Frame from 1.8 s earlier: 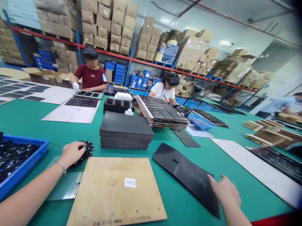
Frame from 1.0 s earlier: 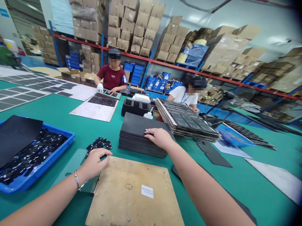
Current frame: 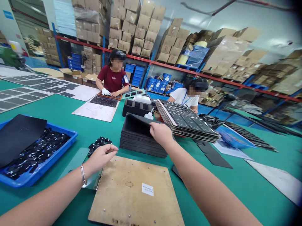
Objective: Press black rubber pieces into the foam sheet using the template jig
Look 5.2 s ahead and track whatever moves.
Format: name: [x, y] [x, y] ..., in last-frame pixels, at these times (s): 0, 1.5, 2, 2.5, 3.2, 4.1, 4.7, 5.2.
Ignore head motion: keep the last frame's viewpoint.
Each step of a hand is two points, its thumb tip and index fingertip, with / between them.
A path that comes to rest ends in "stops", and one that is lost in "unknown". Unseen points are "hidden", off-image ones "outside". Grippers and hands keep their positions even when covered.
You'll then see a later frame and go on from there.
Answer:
black foam sheet: [144, 122] [135, 191] [136, 192] [147, 189] stops
left hand: [117, 151]/[118, 150] [118, 166]/[120, 160] [127, 177]/[128, 162] outside/[122, 199] [78, 205]/[81, 182] [112, 145]/[110, 144] [111, 143]/[110, 144] [126, 173]/[125, 178]
right hand: [152, 126]/[151, 124] [135, 161]/[140, 166] [135, 161]/[141, 165] outside/[121, 210] [143, 221]/[138, 207] [152, 200]/[147, 198] [151, 201]/[146, 199] [136, 184]/[132, 180]

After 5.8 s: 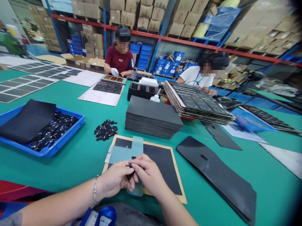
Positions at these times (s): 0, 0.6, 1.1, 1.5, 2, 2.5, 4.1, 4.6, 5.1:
small black rubber piece: [130, 168] [127, 143] [123, 136] [135, 152] [136, 162] [138, 173] [134, 158] stops
left hand: [136, 169]/[136, 171] [128, 145]/[128, 145] [125, 138]/[123, 140] [132, 146]/[129, 152] [141, 185]/[137, 188] [136, 173]/[136, 179] [131, 156]/[134, 157] [133, 157]/[136, 159] [134, 159]/[134, 161]
right hand: [134, 163]/[128, 164] [139, 161]/[135, 160] [140, 159]/[137, 158] [133, 153]/[135, 160] [143, 189]/[149, 197] [141, 174]/[138, 178] unknown

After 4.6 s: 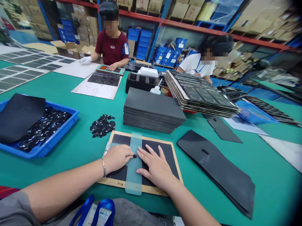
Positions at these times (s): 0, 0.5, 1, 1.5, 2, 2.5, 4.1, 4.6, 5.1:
black foam sheet: [145, 159] [145, 159] [145, 159] [145, 159] [145, 159] [149, 167] hidden hidden [250, 193]
small black rubber piece: [134, 156] [135, 156] [133, 156] [132, 156] [132, 156] hidden hidden hidden [209, 155]
left hand: [132, 155]/[135, 156] [134, 157]/[134, 158] [129, 161]/[128, 160] [110, 127]/[111, 127] [127, 161]/[131, 153] [134, 200]/[144, 166] [118, 149]/[121, 145] [112, 130]/[111, 128] [110, 125]/[110, 128]

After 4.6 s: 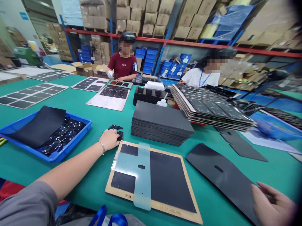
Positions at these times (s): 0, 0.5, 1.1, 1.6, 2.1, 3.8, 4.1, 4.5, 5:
small black rubber piece: hidden hidden [124, 139] [138, 175] [143, 174] [142, 176] [134, 156] [137, 157] [140, 162]
left hand: [120, 140]/[119, 138] [119, 136]/[118, 138] [125, 139]/[126, 141] [139, 168]/[143, 172] [143, 179]/[146, 173] [141, 176]/[139, 178] [135, 159]/[131, 159] [138, 158]/[135, 160] [137, 161]/[140, 162]

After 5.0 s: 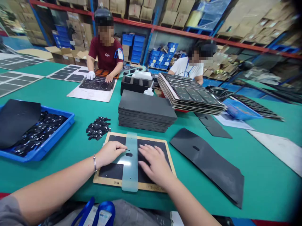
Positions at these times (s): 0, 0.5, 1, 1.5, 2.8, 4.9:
translucent green hinged template: [128, 159] [128, 159] [128, 159] [128, 159] [86, 151] [126, 162]
black foam sheet: [141, 160] [141, 160] [141, 160] [141, 160] [137, 160] [208, 162]
small black rubber piece: [127, 150] [130, 154] [130, 154] hidden [129, 155] [197, 148]
left hand: [125, 149]/[128, 149] [128, 153]/[132, 157] [124, 156]/[130, 158] [121, 160]/[128, 155] [78, 173]/[82, 164] [131, 158]/[138, 162]
right hand: [145, 160]/[141, 150] [133, 165]/[131, 150] [132, 164]/[130, 154] [129, 164]/[129, 154] [165, 158]/[166, 152] unknown

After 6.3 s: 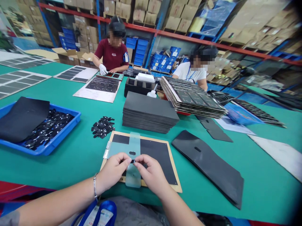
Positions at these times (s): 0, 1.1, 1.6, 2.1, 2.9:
small black rubber piece: [133, 161] [133, 163] [133, 154] stops
left hand: [131, 159]/[129, 165] [129, 162]/[131, 166] [133, 153]/[136, 156] [132, 154]/[136, 157] [128, 158]/[131, 154]
right hand: [136, 163]/[134, 163] [166, 160]/[161, 159] unknown

